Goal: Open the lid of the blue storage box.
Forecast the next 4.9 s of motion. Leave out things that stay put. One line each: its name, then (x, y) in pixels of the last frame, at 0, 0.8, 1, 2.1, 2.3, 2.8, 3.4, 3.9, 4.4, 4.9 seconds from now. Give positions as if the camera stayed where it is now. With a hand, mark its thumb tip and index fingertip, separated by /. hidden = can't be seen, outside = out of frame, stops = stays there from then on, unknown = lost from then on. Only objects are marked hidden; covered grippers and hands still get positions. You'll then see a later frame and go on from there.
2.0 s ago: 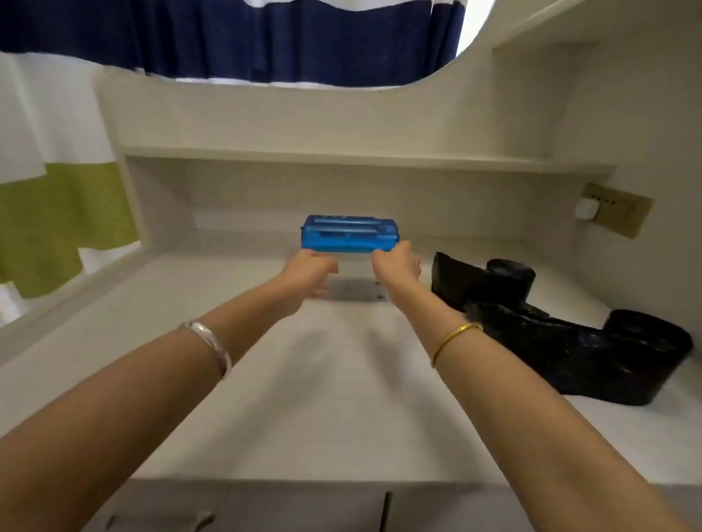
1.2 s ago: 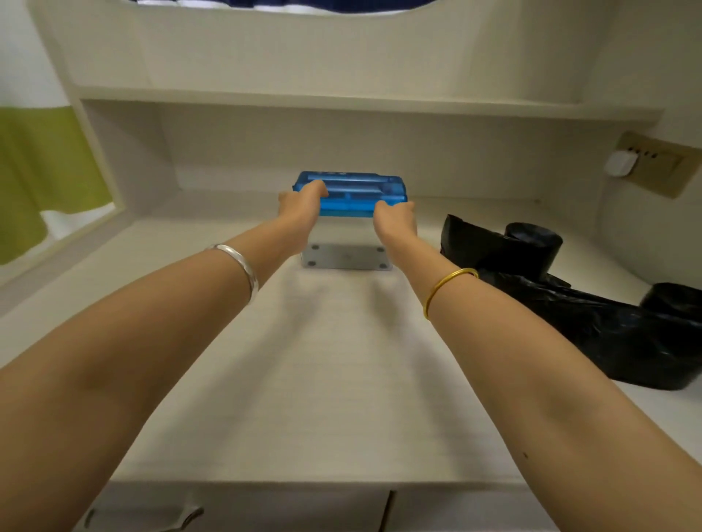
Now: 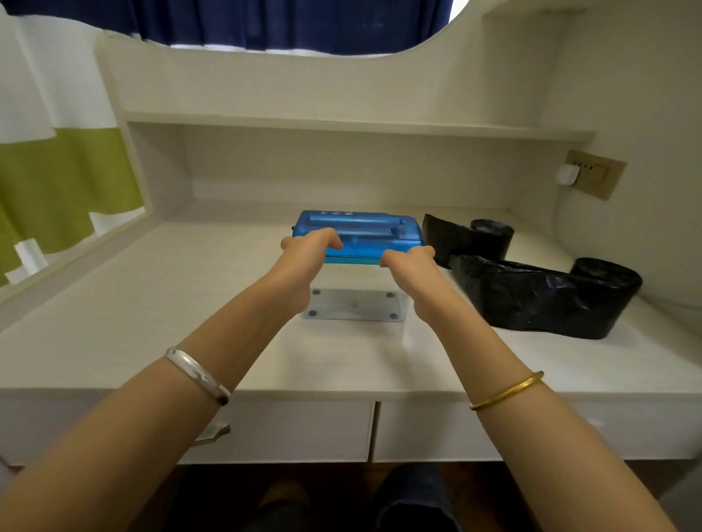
blue box lid: (358, 236) (363, 245) (360, 246) (354, 211) (350, 215) (356, 196) (348, 177) (325, 198) (262, 223) (264, 275)
left hand: (340, 248)/(314, 240) (400, 271)/(410, 208) (401, 275)/(427, 222) (400, 219)/(417, 188) (393, 225)/(417, 184) (409, 203)/(453, 145) (373, 122)/(374, 142) (305, 170)/(318, 187) (244, 217)/(249, 216) (246, 271)/(255, 263)
right hand: (385, 260)/(408, 251) (383, 298)/(384, 255) (388, 302)/(387, 261) (399, 307)/(390, 259) (402, 291)/(404, 236) (370, 210)/(365, 193) (369, 205)/(355, 217) (361, 199)/(357, 216) (330, 221)/(323, 223) (337, 232)/(322, 229)

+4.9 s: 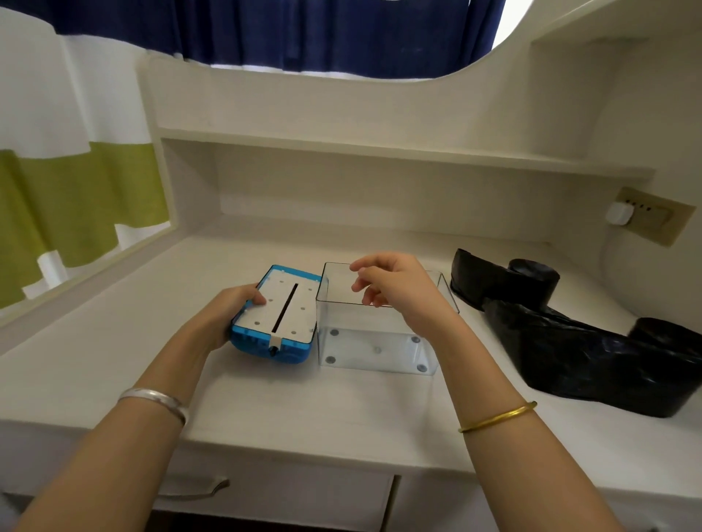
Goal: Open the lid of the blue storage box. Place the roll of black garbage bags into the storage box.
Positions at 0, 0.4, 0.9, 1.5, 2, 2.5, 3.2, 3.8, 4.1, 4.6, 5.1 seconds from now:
blue box lid: (280, 313) (285, 320) (309, 313) stops
roll of black garbage bags: (531, 283) (531, 283) (531, 283) (531, 283) (546, 277) (537, 271) (551, 172) (591, 73) (609, 60) (559, 70) outside
left hand: (262, 304)/(273, 294) (264, 306)/(273, 297) (317, 249)/(318, 231) (466, 261)/(467, 253) (486, 273)/(491, 277) (497, 285)/(505, 290) (478, 221)/(498, 217) (510, 201)/(493, 189) (493, 137)/(471, 149) (450, 142)/(428, 130) (374, 80)/(337, 86)
right hand: (363, 272)/(347, 268) (364, 271)/(349, 268) (366, 275)/(349, 270) (506, 257)/(496, 270) (513, 261)/(543, 263) (505, 281)/(554, 269) (502, 195)/(546, 151) (504, 122)/(538, 100) (508, 127)/(510, 120) (464, 183)/(447, 165) (471, 286)/(458, 274)

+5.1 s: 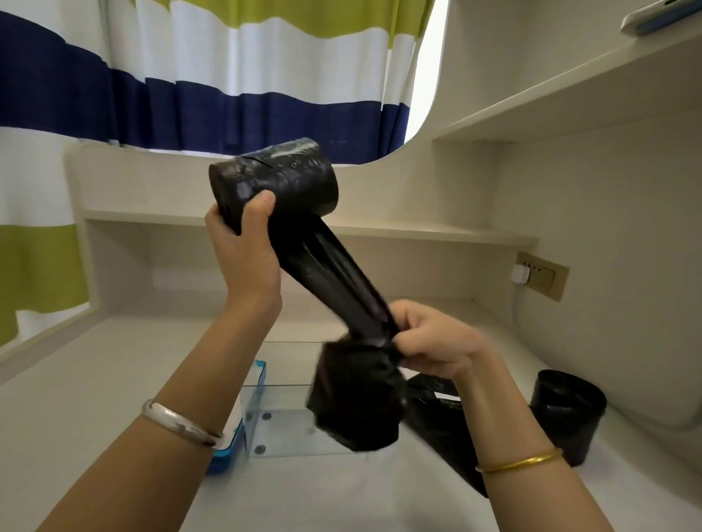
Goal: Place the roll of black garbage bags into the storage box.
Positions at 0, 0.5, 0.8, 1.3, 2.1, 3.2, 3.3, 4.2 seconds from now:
roll of black garbage bags: (274, 183) (293, 203) (287, 193) (268, 181) (321, 240) (333, 273) (332, 269) (325, 255)
left hand: (277, 193)/(253, 189) (287, 215)/(270, 201) (284, 209)/(260, 191) (267, 199)/(246, 184) (302, 248)/(303, 226) (316, 261)/(321, 242) (324, 265)/(317, 232) (323, 261)/(306, 236)
right hand: (381, 362)/(364, 354) (376, 383)/(367, 393) (383, 326)/(370, 330) (349, 368)/(343, 386) (341, 215)/(324, 234) (352, 274)/(330, 262) (363, 262)/(330, 261) (330, 304)/(327, 279)

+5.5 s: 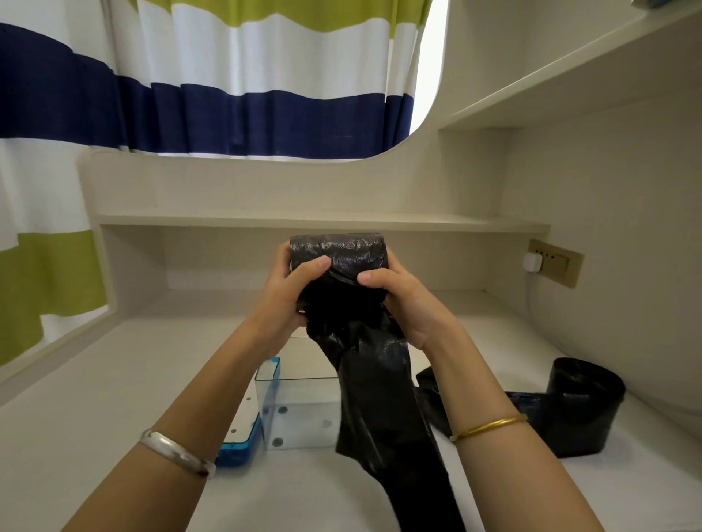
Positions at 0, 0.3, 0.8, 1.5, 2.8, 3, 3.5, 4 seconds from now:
roll of black garbage bags: (339, 270) (342, 274) (348, 281) (343, 292) (350, 295) stops
left hand: (330, 264)/(328, 248) (323, 257)/(347, 262) (333, 276)/(353, 275) (330, 273)/(348, 279) (346, 286)/(338, 274) (337, 271)/(346, 285) (347, 287)/(334, 269) (351, 328)/(343, 261)
right hand: (353, 285)/(345, 249) (361, 317)/(355, 239) (365, 322)/(361, 245) (360, 297)/(352, 261) (360, 283)/(354, 272) (357, 286)/(354, 266) (358, 280)/(351, 271) (361, 280)/(356, 275)

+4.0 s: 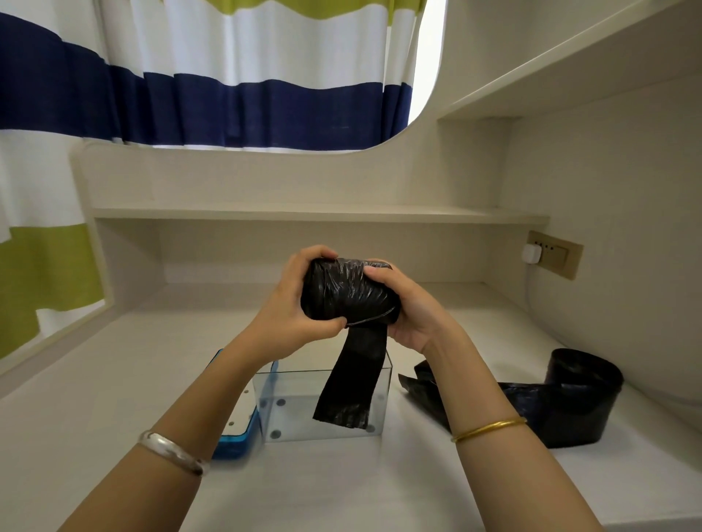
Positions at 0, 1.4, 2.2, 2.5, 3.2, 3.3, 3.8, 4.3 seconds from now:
roll of black garbage bags: (349, 291) (345, 301) (343, 302) (345, 304) (344, 328) (344, 334) (347, 369) (351, 391)
left hand: (347, 320)/(339, 252) (338, 331)/(333, 269) (327, 290)/(325, 273) (341, 319)/(326, 270) (341, 349)/(336, 296) (338, 352)/(337, 304) (336, 358)/(331, 334) (315, 346)/(327, 323)
right hand: (358, 271)/(353, 267) (352, 284)/(350, 274) (355, 285)/(356, 268) (352, 281)/(353, 275) (343, 303)/(352, 293) (341, 310)/(351, 294) (326, 354)/(338, 328) (323, 380)/(333, 344)

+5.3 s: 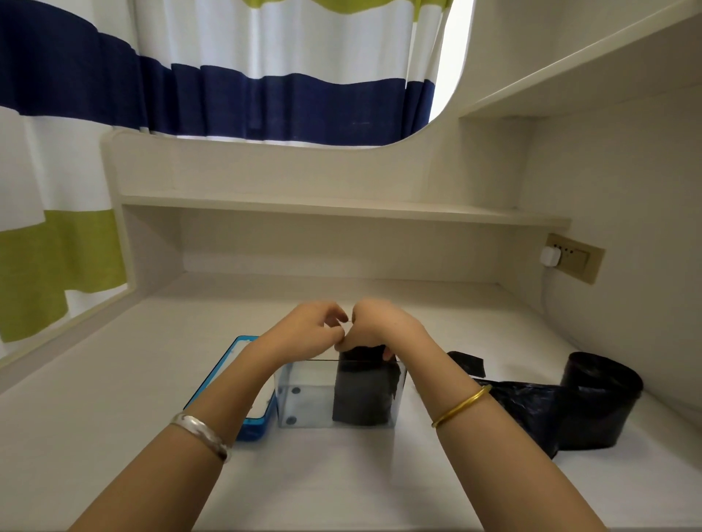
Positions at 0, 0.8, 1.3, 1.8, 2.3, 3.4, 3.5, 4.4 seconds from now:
roll of black garbage bags: (599, 399) (599, 399) (607, 389) (533, 319) (433, 245) (360, 184) (356, 187) (365, 218)
left hand: (340, 328)/(349, 314) (506, 345)/(509, 331) (530, 371)/(531, 361) (491, 307)/(489, 286) (425, 251)/(397, 218) (346, 188)/(337, 185) (342, 190)/(332, 189) (350, 223)/(344, 208)
right hand: (339, 344)/(355, 333) (572, 340)/(567, 330) (567, 389)/(595, 371) (505, 329)/(522, 285) (411, 260)/(431, 203) (420, 369)/(400, 354) (426, 385)/(400, 373) (426, 218)/(393, 228)

